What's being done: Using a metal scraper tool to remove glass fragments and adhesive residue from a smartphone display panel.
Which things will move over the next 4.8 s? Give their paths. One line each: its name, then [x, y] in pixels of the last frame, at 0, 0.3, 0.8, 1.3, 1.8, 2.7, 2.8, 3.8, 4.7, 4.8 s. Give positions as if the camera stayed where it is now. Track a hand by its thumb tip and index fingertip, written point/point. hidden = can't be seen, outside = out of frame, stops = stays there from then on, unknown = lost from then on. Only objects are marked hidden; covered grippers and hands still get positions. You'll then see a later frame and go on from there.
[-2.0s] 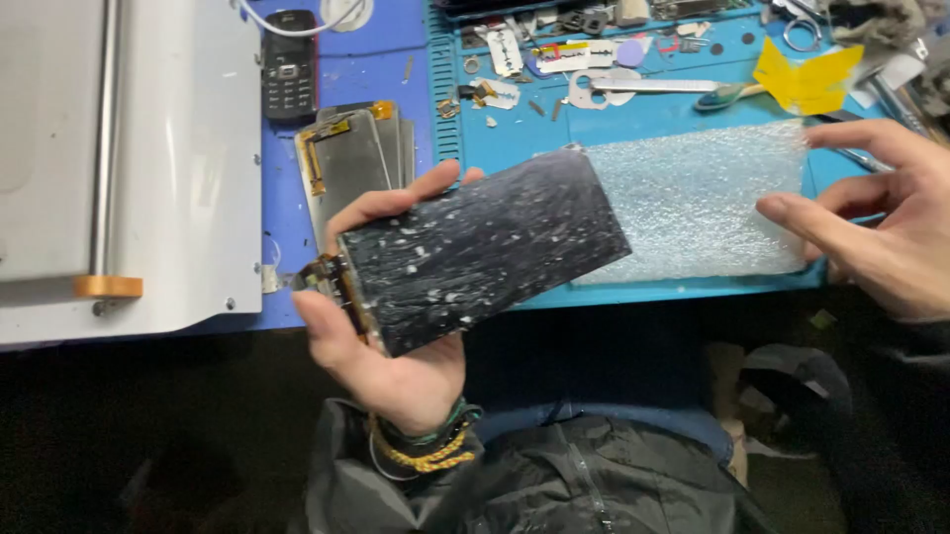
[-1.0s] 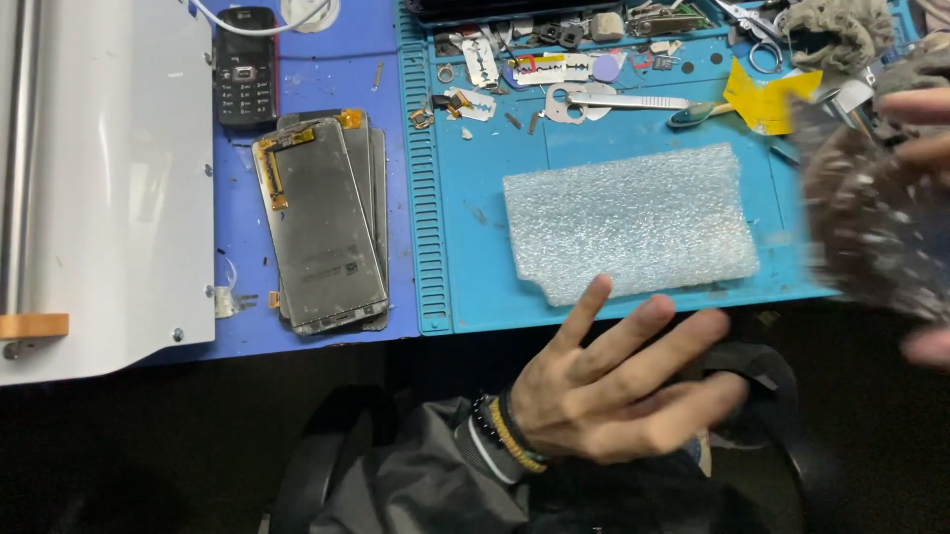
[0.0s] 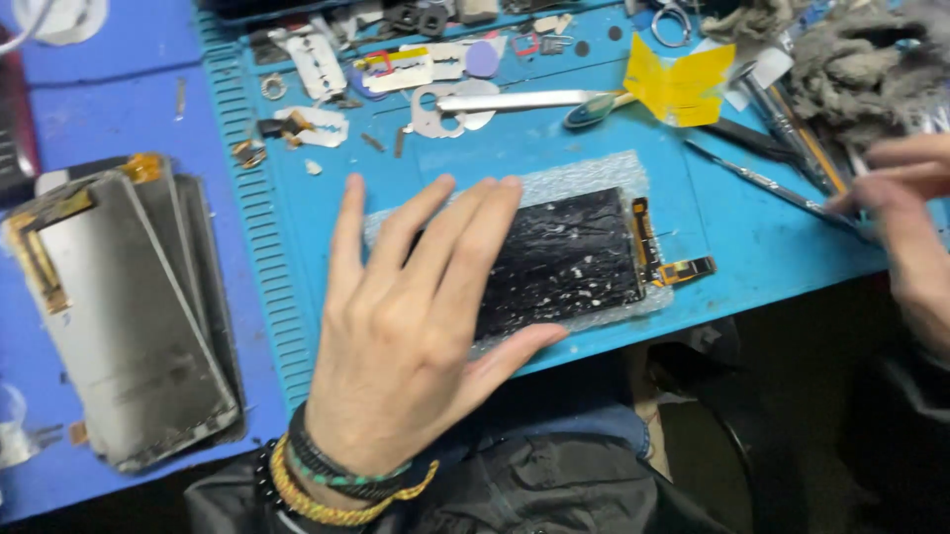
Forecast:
thin metal scraper: [779, 188] [792, 200] [850, 240] [762, 196] [709, 181] [719, 201] [713, 199] [706, 198] [693, 211] [701, 203]
left hand: [569, 330]/[508, 181] [569, 325]/[507, 188] [582, 362]/[494, 177] [568, 336]/[515, 204] [560, 307]/[511, 216] [563, 313]/[510, 217] [561, 311]/[507, 215] [560, 310]/[505, 216] [554, 308]/[498, 212] [557, 311]/[498, 212]
right hand: [876, 186]/[878, 143] [777, 218]/[791, 184] [797, 224]/[786, 203] [786, 160]/[715, 189] [717, 142]/[697, 163] [704, 180]/[694, 193] [713, 169]/[711, 186] [702, 169]/[704, 167] [689, 187]/[691, 183] [696, 171]/[682, 182]

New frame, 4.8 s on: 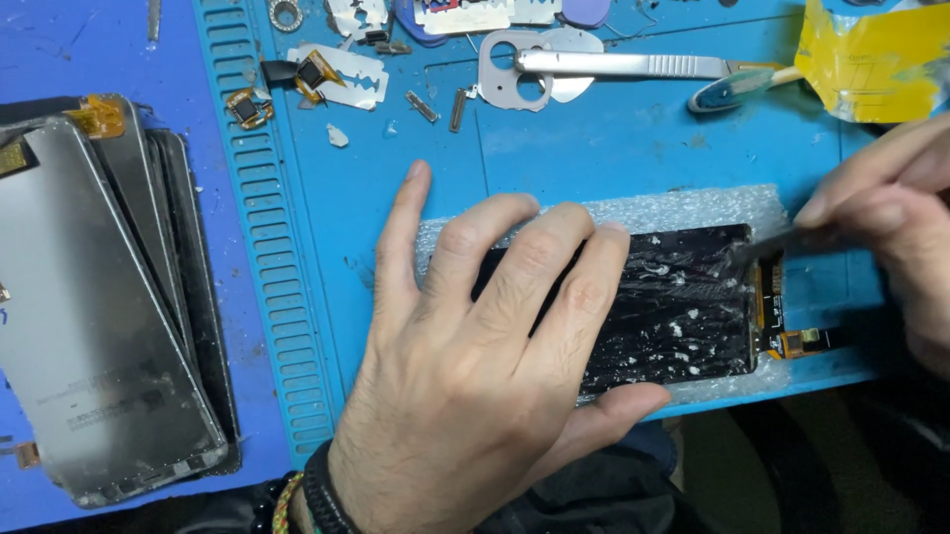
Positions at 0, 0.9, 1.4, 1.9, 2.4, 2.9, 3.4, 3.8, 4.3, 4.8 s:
black cracked display panel: [615, 313] [613, 313] [614, 312] [616, 312] [614, 313] [599, 317] stops
thin metal scraper: [857, 223] [850, 218] [844, 220] [837, 237] [842, 221] [858, 209] [840, 224] [834, 229] [850, 216] [856, 220]
right hand: [865, 180]/[835, 190] [867, 182]/[866, 172] [855, 194]/[839, 188] [849, 207]/[852, 192] [861, 209]/[812, 209] [878, 176]/[825, 204] [852, 211]/[801, 217] [847, 206]/[808, 226] [866, 194]/[812, 202] [868, 199]/[820, 206]

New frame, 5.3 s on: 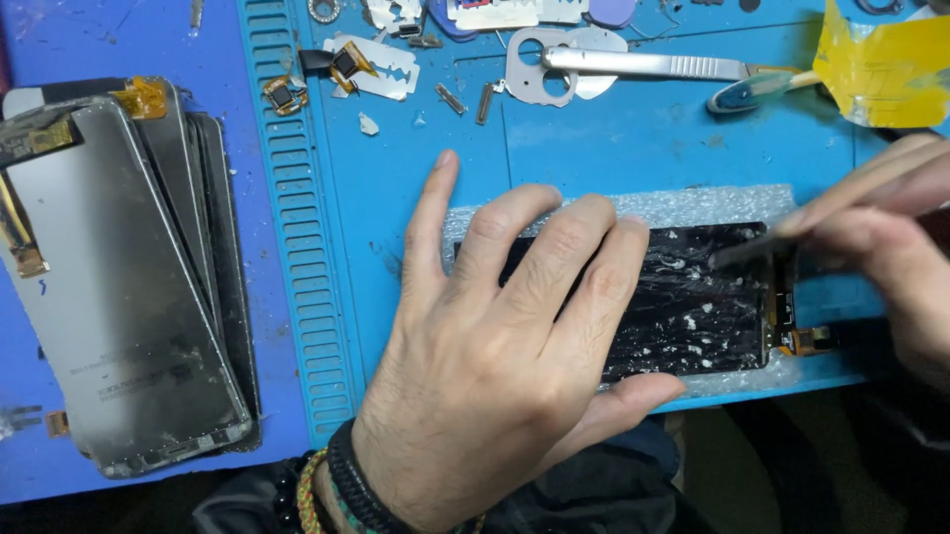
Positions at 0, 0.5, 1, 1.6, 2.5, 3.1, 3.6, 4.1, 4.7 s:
thin metal scraper: [837, 230] [838, 237] [841, 216] [847, 212] [849, 217] [838, 224] [830, 223] [843, 213] [836, 226]
right hand: [852, 219]/[785, 229] [858, 218]/[811, 227] [849, 217]/[821, 211] [860, 193]/[806, 216] [859, 197]/[800, 214] [854, 206]/[817, 216] [840, 209]/[799, 222] [860, 195]/[799, 212] [852, 219]/[797, 228]

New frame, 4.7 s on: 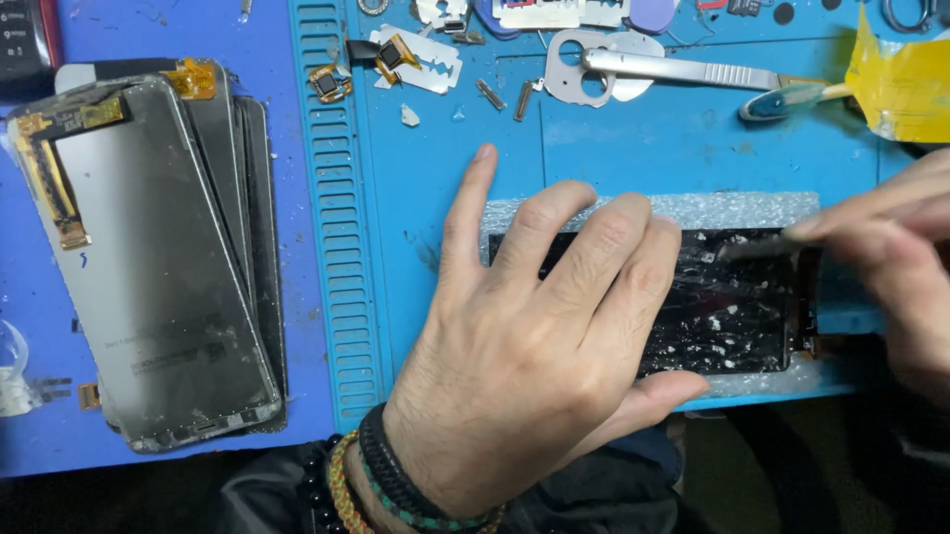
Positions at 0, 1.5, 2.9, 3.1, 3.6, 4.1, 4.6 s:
black cracked display panel: [638, 303] [638, 304] [641, 306] [641, 307] [642, 307] [650, 319] [666, 306]
thin metal scraper: [851, 239] [840, 240] [824, 258] [834, 252] [834, 254] outside [922, 247]
left hand: [700, 384]/[664, 224] [702, 384]/[665, 222] [701, 387]/[675, 221] [699, 388]/[673, 222] [701, 389]/[673, 224] [715, 400]/[676, 235] [676, 381]/[652, 209]
right hand: [867, 233]/[812, 239] [843, 234]/[814, 245] [826, 262]/[789, 267] [834, 245]/[790, 249] [838, 251]/[789, 252] [919, 237]/[875, 240] [943, 237]/[871, 241]

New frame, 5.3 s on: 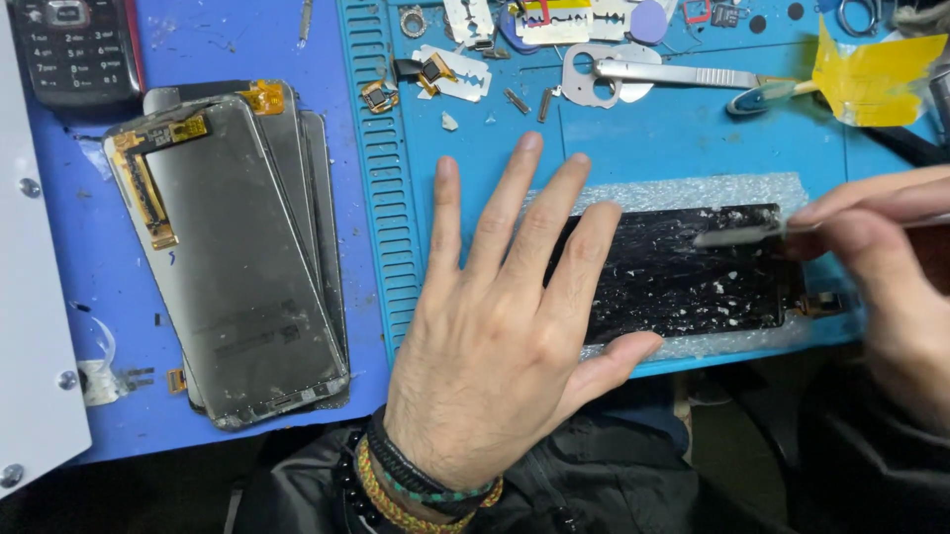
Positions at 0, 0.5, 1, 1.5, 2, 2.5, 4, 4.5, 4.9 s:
thin metal scraper: [831, 225] [838, 208] [822, 224] [808, 239] [816, 228] [832, 206] [815, 229] [810, 230] [801, 233]
right hand: [838, 218]/[813, 224] [864, 196]/[826, 197] [844, 209]/[800, 223] [825, 226]/[788, 236] [830, 219]/[794, 228] [851, 195]/[809, 212] [830, 225]/[786, 230] [827, 229]/[782, 242] [814, 230]/[780, 238]

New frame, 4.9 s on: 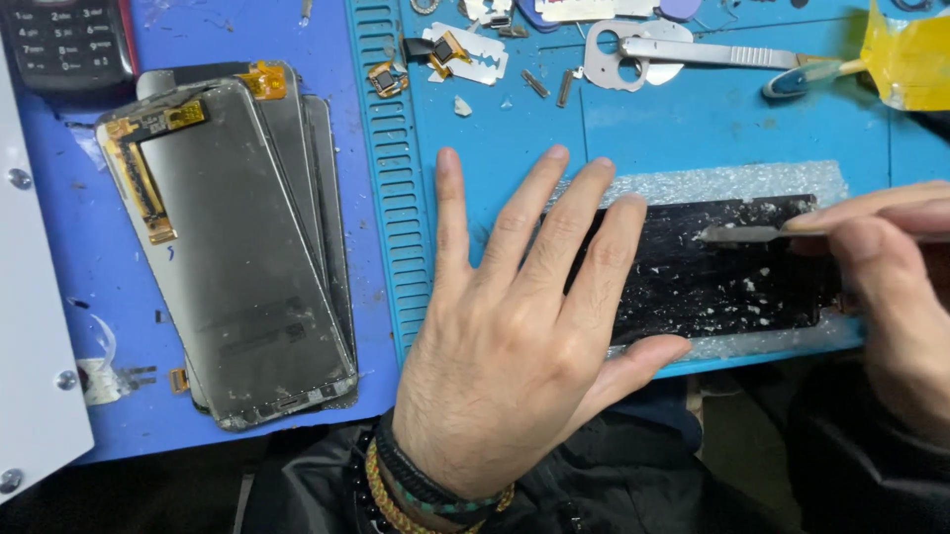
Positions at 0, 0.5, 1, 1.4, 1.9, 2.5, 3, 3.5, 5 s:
thin metal scraper: [839, 231] [859, 218] [852, 222] [842, 226] [851, 230] [838, 225] [860, 208] [841, 216] [870, 223]
right hand: [854, 228]/[814, 236] [883, 207]/[836, 220] [876, 216]/[828, 221] [862, 218]/[818, 226] [880, 226]/[825, 230] [853, 213]/[816, 221] [884, 201]/[834, 217] [859, 206]/[812, 216] [906, 210]/[834, 234]

